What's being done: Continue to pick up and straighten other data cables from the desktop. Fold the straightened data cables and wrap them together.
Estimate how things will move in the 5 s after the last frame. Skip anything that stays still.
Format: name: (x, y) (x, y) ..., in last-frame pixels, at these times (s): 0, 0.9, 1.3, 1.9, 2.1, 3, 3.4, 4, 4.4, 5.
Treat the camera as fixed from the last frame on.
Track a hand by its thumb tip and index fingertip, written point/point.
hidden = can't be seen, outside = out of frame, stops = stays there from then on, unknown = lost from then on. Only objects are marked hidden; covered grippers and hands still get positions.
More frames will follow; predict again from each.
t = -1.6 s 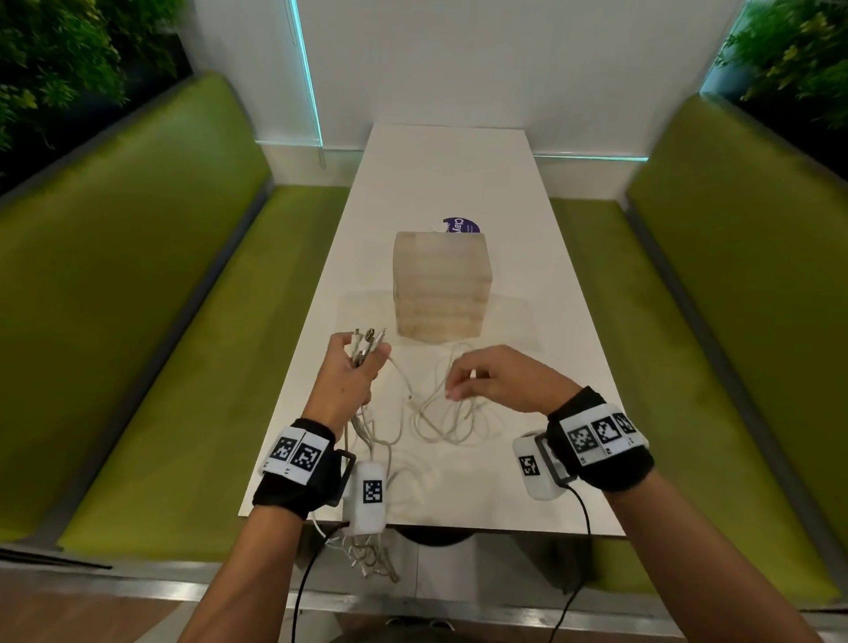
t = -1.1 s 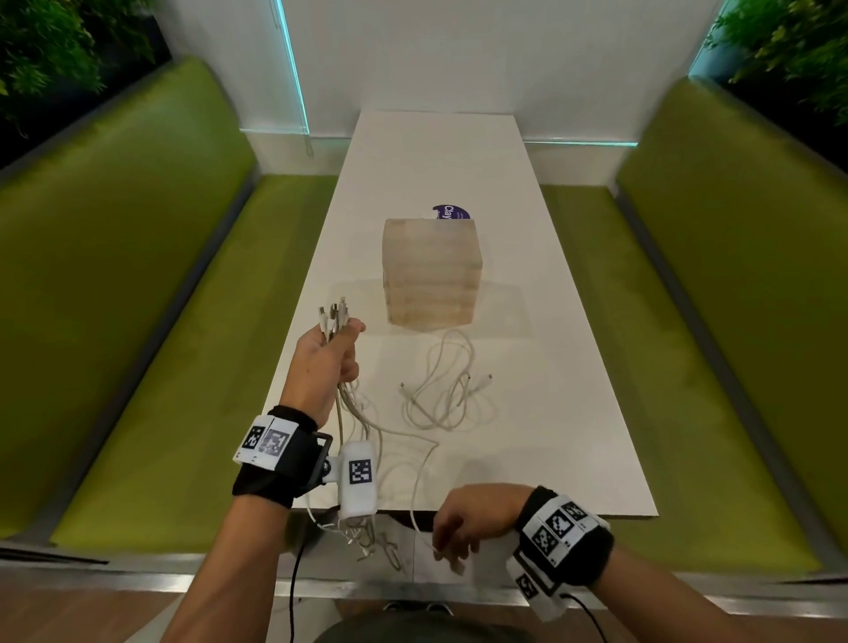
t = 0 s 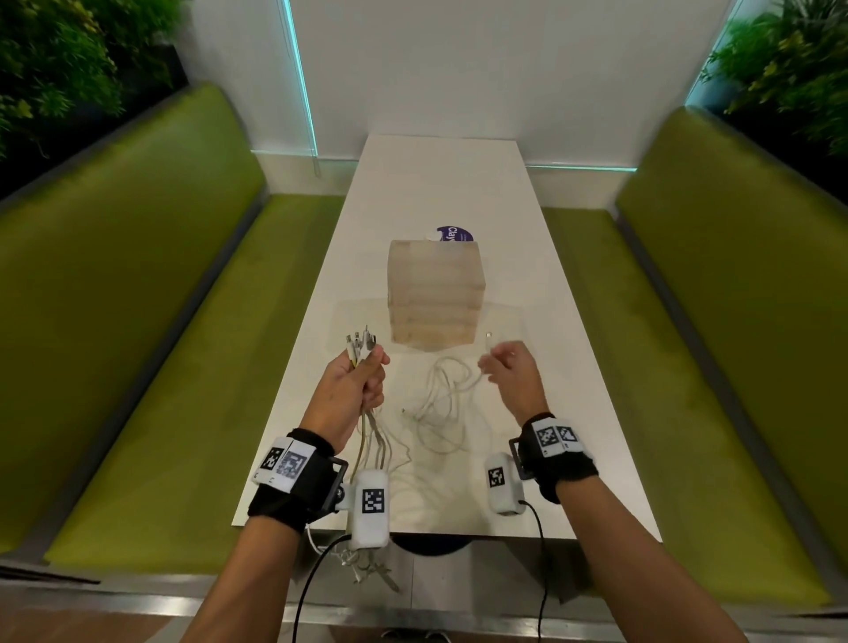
bundle of white data cables: (368, 427) (390, 423) (363, 402) (383, 427) (387, 430) (333, 403) (349, 412) (363, 452) (371, 465) (404, 437)
single white data cable: (444, 395) (416, 406) (435, 416) (433, 403) (439, 415) (421, 420) (398, 465) (419, 488) (424, 482) hidden
left hand: (377, 348)/(384, 363) (387, 334)/(403, 338) (331, 311)/(345, 322) (400, 347)/(412, 351) (409, 357)/(423, 353) (317, 315)/(326, 325) (339, 327)/(351, 336) (380, 369)/(388, 378) (401, 394)/(411, 400) (413, 337)/(425, 348)
right hand: (486, 362)/(493, 357) (394, 391)/(411, 371) (431, 391)/(436, 404) (431, 356)/(426, 378) (422, 350)/(429, 376) (447, 457)/(444, 450) (417, 525)/(406, 518) (439, 551)/(418, 557) (433, 402)/(415, 398) (412, 454)/(397, 399)

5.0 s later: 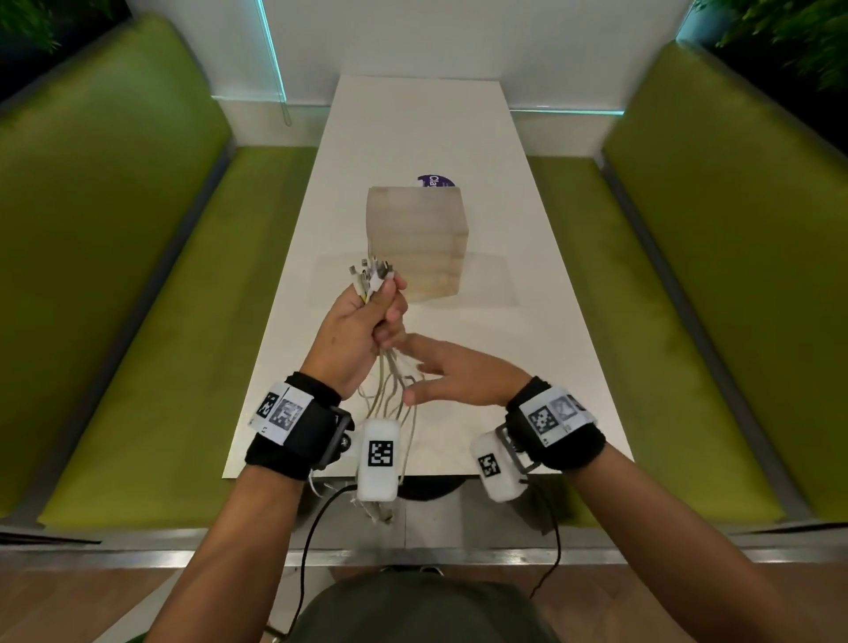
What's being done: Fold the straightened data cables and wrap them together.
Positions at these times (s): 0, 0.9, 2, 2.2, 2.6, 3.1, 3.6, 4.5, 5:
bundle of white data cables: (387, 379) (423, 365) (373, 371) (383, 367) (402, 367) (425, 375) (423, 372) (407, 399) (411, 370)
left hand: (392, 278)/(406, 290) (426, 255)/(438, 266) (337, 248)/(347, 257) (351, 243)/(363, 254) (404, 260)/(417, 270) (405, 244)/(416, 235) (389, 241)/(422, 243) (439, 305)/(436, 337) (412, 279)/(429, 295)
right hand: (397, 398)/(380, 346) (396, 448)/(403, 454) (502, 422)/(494, 426) (480, 509)/(473, 517) (432, 467)/(431, 462) (414, 301)/(419, 292) (417, 298)/(419, 283) (457, 314)/(449, 314) (449, 266)/(456, 277)

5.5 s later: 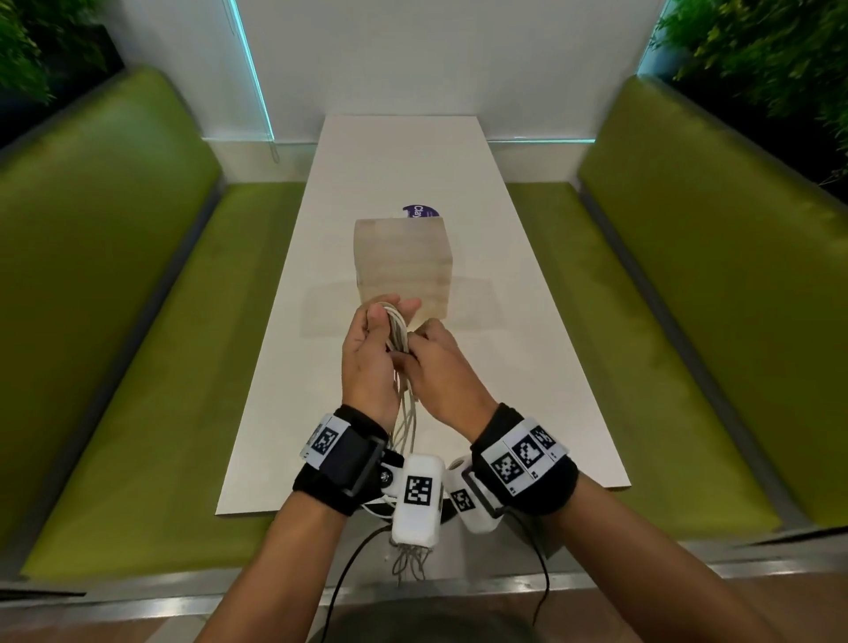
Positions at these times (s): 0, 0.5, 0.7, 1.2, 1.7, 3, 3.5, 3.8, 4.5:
bundle of white data cables: (403, 391) (408, 415) (407, 417) (437, 359) (446, 360) (424, 420) (432, 393) (445, 358) (425, 377)
left hand: (381, 308)/(403, 301) (401, 308)/(407, 330) (410, 312)/(411, 343) (442, 370)/(451, 398) (434, 369)/(428, 405) (453, 408)/(448, 439) (424, 383)/(451, 425) (433, 386)/(453, 416) (410, 354)/(432, 351)
right hand: (395, 350)/(397, 359) (388, 367)/(391, 402) (393, 377)/(389, 414) (441, 290)/(436, 311) (445, 301)/(450, 324) (438, 431)/(448, 415) (465, 377)/(469, 388) (465, 346)/(484, 351) (407, 394)/(435, 372)

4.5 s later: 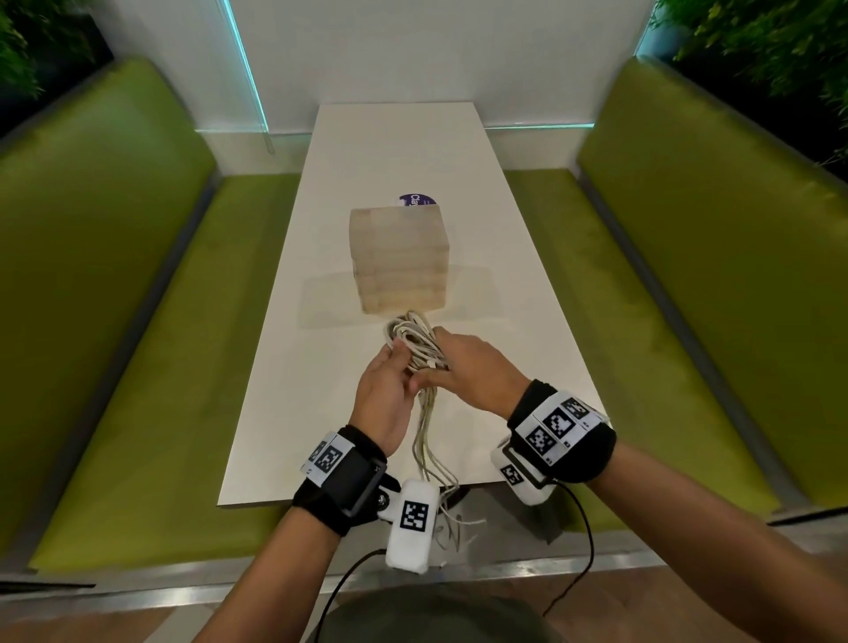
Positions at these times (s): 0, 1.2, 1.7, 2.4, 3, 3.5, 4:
bundle of white data cables: (421, 365) (420, 398) (451, 347) (466, 312) (449, 403) (440, 438) (447, 442)
left hand: (407, 342)/(429, 339) (423, 340)/(419, 357) (463, 388)/(444, 338) (435, 387)/(430, 414) (380, 339)/(453, 417) (467, 442)/(465, 457) (474, 453)/(463, 469)
right hand: (404, 382)/(432, 360) (397, 394)/(407, 418) (433, 325)/(424, 351) (445, 299)/(456, 314) (462, 425)/(479, 411) (451, 444)/(457, 428) (460, 455)/(461, 459)

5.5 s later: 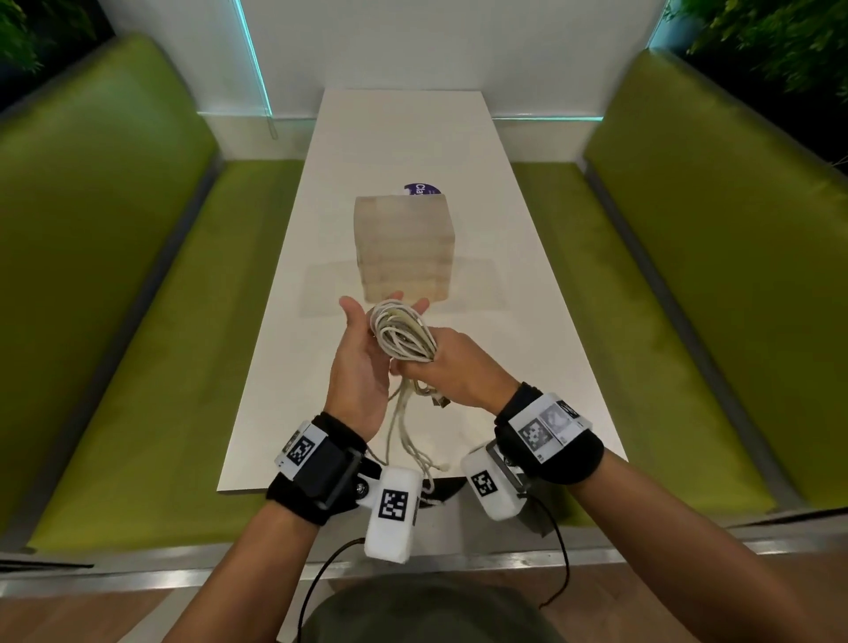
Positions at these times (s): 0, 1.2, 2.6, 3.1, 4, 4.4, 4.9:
bundle of white data cables: (408, 347) (438, 332) (450, 398) (447, 389) (456, 319) (462, 312) (464, 309)
left hand: (358, 299)/(402, 297) (451, 379)/(418, 314) (464, 358)/(471, 386) (457, 398)/(455, 407) (435, 373)/(433, 402) (401, 325)/(448, 341) (441, 360)/(448, 376)
right hand: (392, 366)/(398, 366) (411, 333)/(422, 362) (460, 392)/(462, 386) (444, 420)/(435, 427) (460, 340)/(479, 335) (465, 334)/(485, 331) (466, 330)/(485, 326)

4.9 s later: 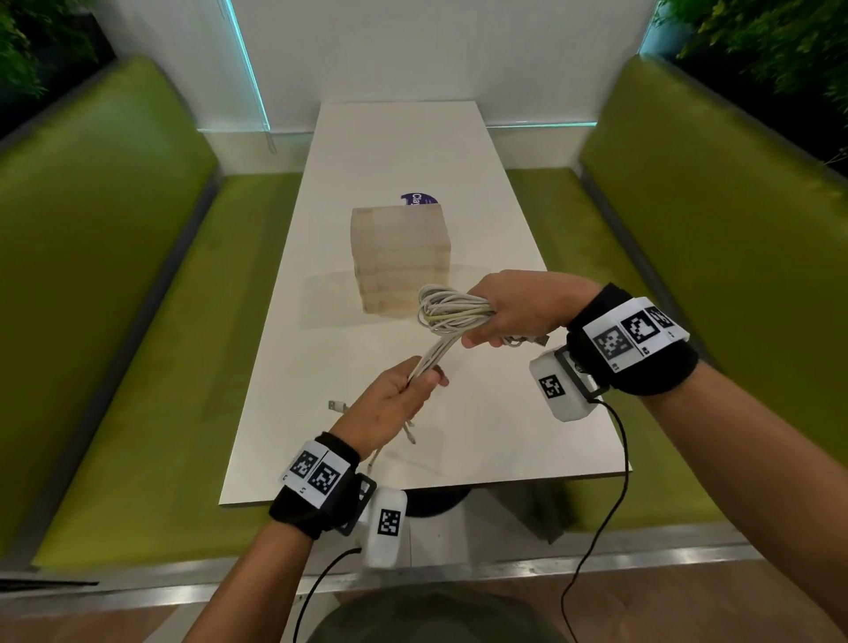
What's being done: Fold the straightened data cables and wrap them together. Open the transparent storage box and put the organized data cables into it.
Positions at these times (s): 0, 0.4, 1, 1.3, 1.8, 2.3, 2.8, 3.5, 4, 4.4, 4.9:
bundle of white data cables: (458, 317) (420, 325) (408, 355) (407, 369) (412, 356) (450, 325) (438, 373) (402, 361) (367, 334) (300, 329) (319, 330)
translucent storage box: (400, 259) (400, 259) (400, 259) (400, 259) (400, 259) (400, 259) (400, 259) (400, 259) (400, 259) (400, 259) (398, 294)
left hand: (437, 368)/(445, 384) (375, 320)/(394, 308) (421, 334)/(406, 313) (425, 346)/(415, 338) (439, 349)/(406, 312) (426, 383)/(435, 405) (428, 386)/(408, 361) (424, 335)/(413, 327) (398, 320)/(372, 291) (317, 296)/(292, 292) (344, 307)/(325, 309)
right hand: (461, 338)/(480, 333) (399, 341)/(413, 343) (404, 391)/(404, 372) (391, 405)/(398, 399) (401, 385)/(405, 394) (422, 343)/(439, 356) (424, 418)/(429, 408) (388, 393)/(381, 388) (365, 361)/(350, 362) (358, 261)/(366, 227) (409, 319)/(413, 300)

